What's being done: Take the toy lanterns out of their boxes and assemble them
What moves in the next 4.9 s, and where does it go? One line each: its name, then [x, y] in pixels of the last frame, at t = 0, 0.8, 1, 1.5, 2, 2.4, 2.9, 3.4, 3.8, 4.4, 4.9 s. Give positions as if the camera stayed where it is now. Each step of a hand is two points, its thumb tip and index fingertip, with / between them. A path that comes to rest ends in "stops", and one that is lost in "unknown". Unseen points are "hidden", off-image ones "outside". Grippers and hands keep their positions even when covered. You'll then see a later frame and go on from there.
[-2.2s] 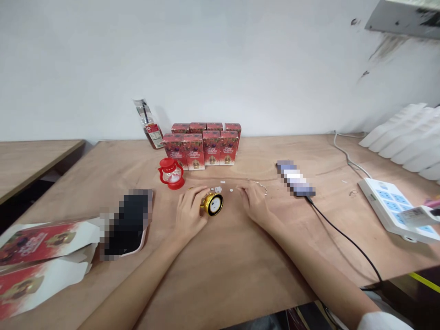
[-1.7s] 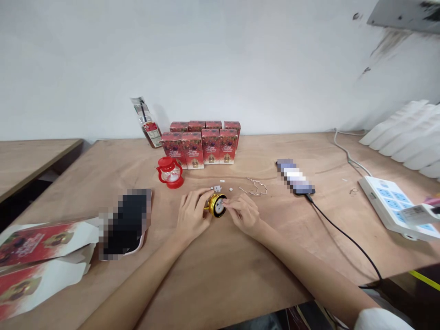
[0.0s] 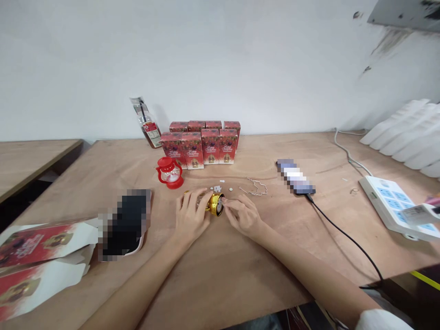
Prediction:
gold toy lantern: [214, 204] [209, 198] [209, 197] [209, 198] [209, 196] [196, 193] [192, 190] [190, 190] [201, 192] [205, 195] [204, 195]
thin gold wire handle: [250, 192] [250, 192] [250, 192] [250, 192] [250, 192] [248, 191] [252, 181] [252, 183] [228, 202] stops
left hand: [201, 208]/[212, 194] [204, 203]/[205, 190] [204, 203]/[204, 189] [203, 204]/[205, 190] [204, 202]/[203, 189] [204, 197]/[191, 186] [205, 196]/[189, 185] [204, 194]/[188, 182] [198, 189]/[189, 182] [201, 190]/[197, 186] [199, 189]/[198, 186]
right hand: [227, 204]/[224, 206] [219, 216]/[220, 192] [218, 218]/[220, 192] [216, 219]/[218, 192] [224, 209]/[228, 184] [249, 194]/[254, 171] [252, 183]/[261, 167] [260, 177]/[265, 168] [223, 212]/[227, 191] [222, 209]/[225, 189] [222, 209]/[224, 189]

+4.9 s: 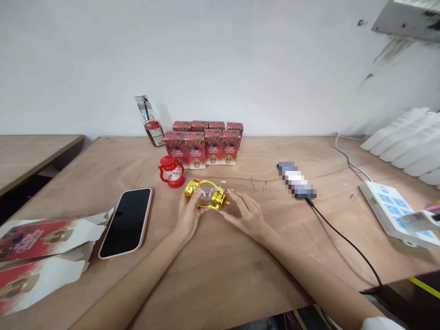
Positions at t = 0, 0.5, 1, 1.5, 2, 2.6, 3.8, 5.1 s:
gold toy lantern: [206, 195] [208, 195] [206, 195] [207, 195] [207, 197] [209, 195] [235, 196] [254, 180]
left hand: [202, 189]/[200, 185] [204, 191]/[200, 186] [202, 189]/[200, 186] [203, 190]/[200, 186] [203, 192]/[199, 187] [212, 199]/[198, 188] [211, 211]/[206, 187] unknown
right hand: [223, 209]/[226, 189] [224, 211]/[231, 191] [225, 209]/[228, 190] [224, 208]/[226, 191] [225, 209]/[226, 191] [230, 203]/[230, 189] [235, 204]/[242, 186] [240, 212]/[251, 198]

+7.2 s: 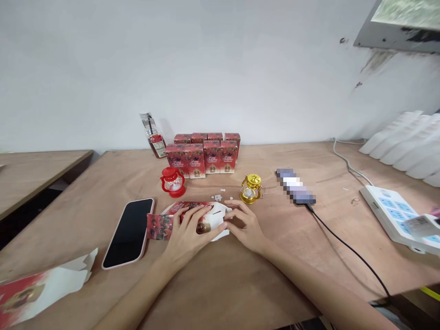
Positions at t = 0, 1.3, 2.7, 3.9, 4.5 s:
red printed cardboard lantern box: [192, 220] [194, 225] [193, 229] [204, 235] [197, 213]
left hand: [210, 226]/[224, 222] [212, 234]/[215, 223] [214, 240]/[218, 232] [220, 253]/[219, 248] [205, 229]/[181, 201]
right hand: [226, 221]/[225, 222] [233, 227]/[220, 227] [221, 240]/[220, 224] [222, 258]/[211, 221] [212, 266]/[202, 253]

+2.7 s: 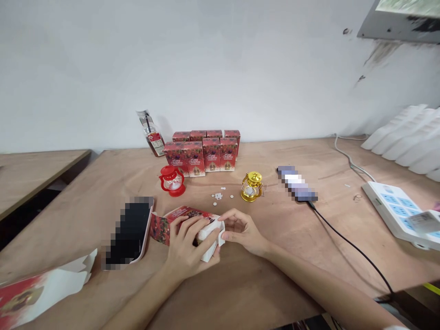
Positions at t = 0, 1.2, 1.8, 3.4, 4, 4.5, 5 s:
gold toy lantern: [252, 186] [252, 186] [252, 186] [216, 189] [207, 207] stops
red printed cardboard lantern box: [192, 229] [202, 235] [200, 212] [201, 215] [201, 220] [199, 217] [203, 216]
left hand: [214, 239]/[219, 231] [221, 253]/[220, 247] [206, 228]/[180, 201] [211, 231]/[180, 208] [211, 230]/[184, 201] [207, 229]/[201, 204] [208, 230]/[197, 197]
right hand: [222, 240]/[221, 223] [223, 258]/[212, 220] [213, 266]/[202, 253] [215, 193]/[232, 158] [204, 218]/[204, 205] [212, 187]/[202, 197] [202, 201]/[207, 172]

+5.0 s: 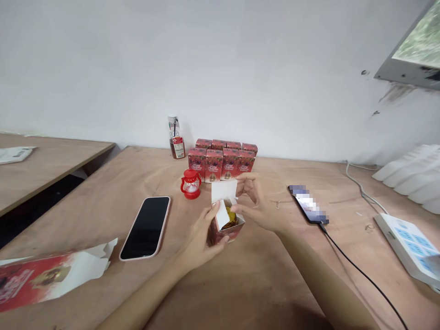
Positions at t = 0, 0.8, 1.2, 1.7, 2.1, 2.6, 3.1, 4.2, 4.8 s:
red toy lantern: [190, 184] [190, 184] [190, 184] [190, 184] [190, 184] [190, 184] [190, 184] [195, 186] [224, 205]
red printed cardboard lantern box: [225, 220] [227, 222] [227, 223] [224, 222] [222, 222] [272, 180] [258, 166] stops
small button battery: [244, 206] [244, 206] [244, 206] [244, 206] [244, 206] [244, 206] [244, 206] hidden [243, 217]
left hand: [223, 236]/[218, 201] [228, 239]/[223, 208] [228, 241]/[224, 209] [229, 238]/[222, 209] [229, 236]/[221, 203] [224, 235]/[221, 209] [199, 210]/[195, 199] [202, 189]/[188, 180] [215, 198]/[218, 196]
right hand: [231, 206]/[236, 180] [236, 211]/[229, 200] [227, 220]/[220, 205] [229, 220]/[211, 208] [223, 232]/[208, 208] [272, 189]/[276, 162] [255, 169]/[262, 150] [248, 212]/[239, 208] [248, 220]/[241, 220]

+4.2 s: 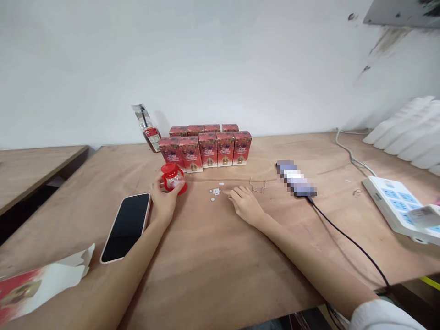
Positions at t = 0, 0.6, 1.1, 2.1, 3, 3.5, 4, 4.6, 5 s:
red toy lantern: [173, 179] [203, 194] [206, 195] [207, 197] [198, 191] [207, 199] [208, 198] [190, 187] [191, 187]
left hand: [182, 181]/[167, 174] [195, 189]/[200, 186] [199, 191]/[201, 184] [203, 193]/[203, 190] [189, 189]/[195, 183] [202, 196]/[205, 192] [202, 196]/[205, 190] [183, 186]/[185, 179] [183, 186]/[186, 179]
right hand: [234, 197]/[224, 194] [228, 206]/[220, 207] [218, 208]/[218, 216] [223, 202]/[218, 205] [216, 205]/[217, 207] [227, 202]/[223, 201] [226, 201]/[225, 198] [211, 193]/[212, 192] [212, 195]/[212, 196]

